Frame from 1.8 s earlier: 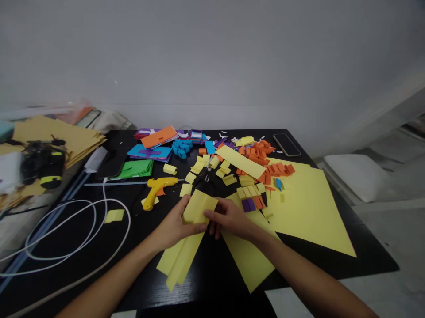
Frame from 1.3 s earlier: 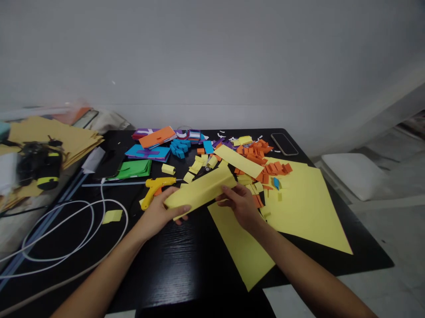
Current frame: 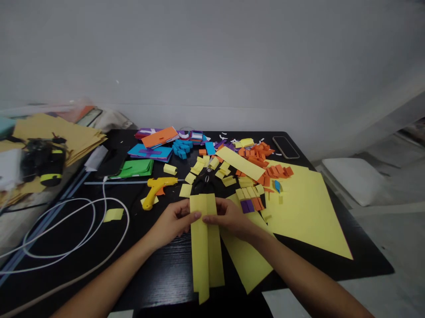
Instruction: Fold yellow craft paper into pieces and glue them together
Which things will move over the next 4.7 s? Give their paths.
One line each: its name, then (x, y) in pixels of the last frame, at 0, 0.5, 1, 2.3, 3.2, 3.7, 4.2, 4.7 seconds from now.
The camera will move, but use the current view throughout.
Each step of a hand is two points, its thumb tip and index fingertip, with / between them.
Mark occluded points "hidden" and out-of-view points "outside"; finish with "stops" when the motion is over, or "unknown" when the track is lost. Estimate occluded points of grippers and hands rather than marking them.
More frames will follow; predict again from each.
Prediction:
folded yellow paper strip: (207, 243) (215, 236) (217, 234) (210, 236) (209, 220) (208, 224) (209, 228) (210, 237)
left hand: (203, 213)/(201, 216) (161, 187)/(156, 194) (161, 187)/(156, 191) (205, 213)/(197, 213) (204, 209)/(200, 203) (206, 214)/(204, 207) (202, 209)/(200, 206) (207, 214)/(205, 215)
right hand: (203, 221)/(198, 208) (209, 211)/(204, 199) (212, 211)/(205, 200) (203, 216)/(200, 205) (206, 212)/(201, 206) (199, 217)/(200, 209) (198, 222)/(200, 210) (202, 213)/(204, 206)

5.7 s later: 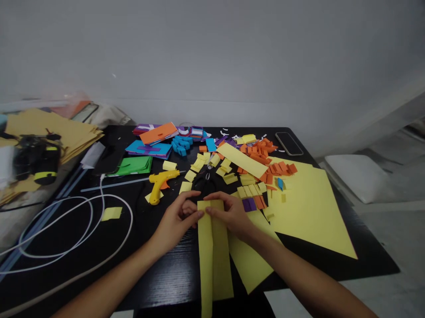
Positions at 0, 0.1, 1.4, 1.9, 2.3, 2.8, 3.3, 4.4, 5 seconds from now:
folded yellow paper strip: (214, 249) (214, 249) (223, 258) (225, 260) (225, 260) (225, 258) (227, 257) (227, 257) (224, 253)
left hand: (206, 210)/(201, 196) (206, 210)/(203, 200) (203, 218)/(205, 210) (203, 218)/(204, 212) (204, 219)/(205, 213) (204, 218)/(206, 212) (205, 218)/(207, 213) (201, 210)/(199, 214) (200, 210)/(196, 218)
right hand: (205, 208)/(204, 201) (205, 208)/(205, 201) (205, 215)/(207, 208) (202, 215)/(205, 209) (203, 216)/(206, 210) (202, 215)/(206, 210) (203, 216)/(206, 208) (202, 217)/(206, 207) (203, 213)/(204, 202)

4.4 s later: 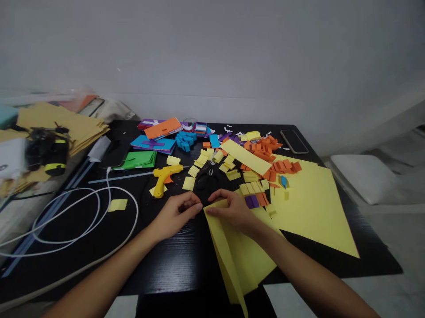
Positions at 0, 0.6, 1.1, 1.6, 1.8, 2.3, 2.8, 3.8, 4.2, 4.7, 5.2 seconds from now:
folded yellow paper strip: (228, 250) (226, 247) (226, 244) (225, 240) (225, 242) (204, 185) (185, 235) (183, 237) (183, 242) (181, 244) (179, 246)
left hand: (204, 205)/(202, 209) (203, 204)/(199, 212) (201, 203)/(197, 211) (202, 203)/(199, 210) (205, 204)/(200, 211) (173, 193)/(173, 194) (205, 208)/(208, 210) (205, 208)/(205, 206) (206, 211)/(204, 209) (206, 211)/(204, 211) (207, 214)/(206, 211)
right hand: (205, 211)/(209, 202) (206, 207)/(207, 197) (206, 204)/(209, 209) (203, 212)/(206, 215) (202, 218)/(206, 219) (234, 178)/(234, 177) (209, 210)/(210, 206) (207, 211)/(208, 197) (207, 214)/(207, 199) (206, 216)/(206, 201) (206, 217)/(205, 203)

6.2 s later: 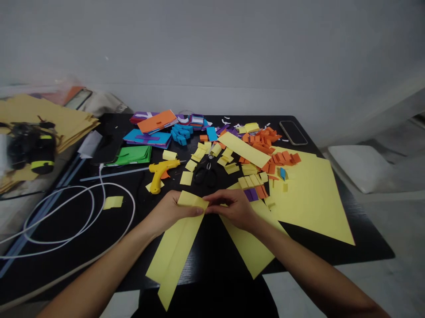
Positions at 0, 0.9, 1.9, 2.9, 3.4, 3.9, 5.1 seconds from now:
folded yellow paper strip: (177, 245) (177, 245) (176, 245) (181, 246) (183, 230) (185, 228) (196, 208)
left hand: (204, 211)/(203, 207) (203, 212)/(202, 209) (203, 210)/(202, 207) (202, 198)/(197, 207) (203, 199)/(200, 205) (202, 198)/(199, 204) (178, 214)/(175, 213)
right hand: (203, 211)/(203, 199) (203, 213)/(202, 200) (207, 205)/(205, 197) (203, 206)/(206, 210) (208, 193)/(211, 200) (203, 201)/(209, 208) (229, 194)/(230, 185)

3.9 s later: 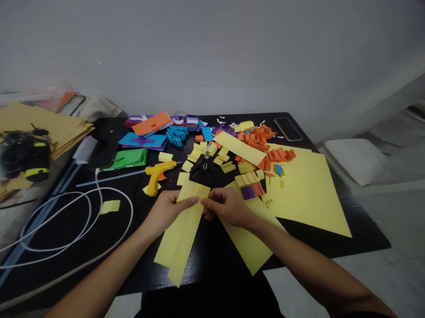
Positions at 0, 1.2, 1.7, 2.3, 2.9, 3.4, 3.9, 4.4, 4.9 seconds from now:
folded yellow paper strip: (183, 229) (193, 208) (191, 210) stops
left hand: (199, 198)/(197, 205) (175, 216)/(173, 215) (163, 218)/(166, 204) (177, 228)/(188, 220) (176, 226)/(190, 219) (177, 226)/(190, 218) (178, 232)/(194, 212) (159, 242)/(172, 220) (164, 237)/(171, 218)
right hand: (199, 201)/(206, 208) (226, 193)/(226, 184) (203, 226)/(199, 226) (202, 224)/(195, 223) (203, 222)/(197, 223) (213, 219)/(203, 215) (221, 218)/(212, 211) (205, 226)/(202, 211) (192, 238)/(194, 213)

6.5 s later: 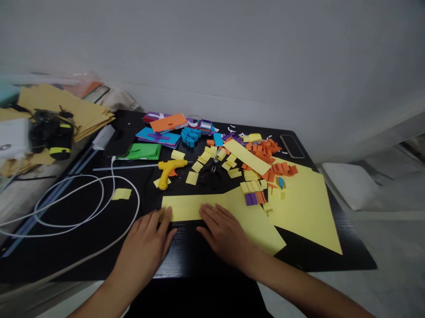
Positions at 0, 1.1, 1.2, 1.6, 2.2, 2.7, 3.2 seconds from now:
folded yellow paper strip: (196, 208) (198, 211) (198, 212) (198, 211) (199, 189) (206, 209) (223, 191)
left hand: (174, 227)/(172, 209) (178, 225)/(179, 219) (180, 225)/(180, 218) (184, 222)/(184, 211) (180, 191)/(180, 175) (214, 199)/(212, 196) (211, 227)/(211, 229)
right hand: (198, 228)/(196, 211) (208, 228)/(204, 217) (206, 227)/(201, 219) (210, 222)/(203, 220) (218, 193)/(216, 199) (213, 184)/(212, 185) (237, 168)/(233, 170)

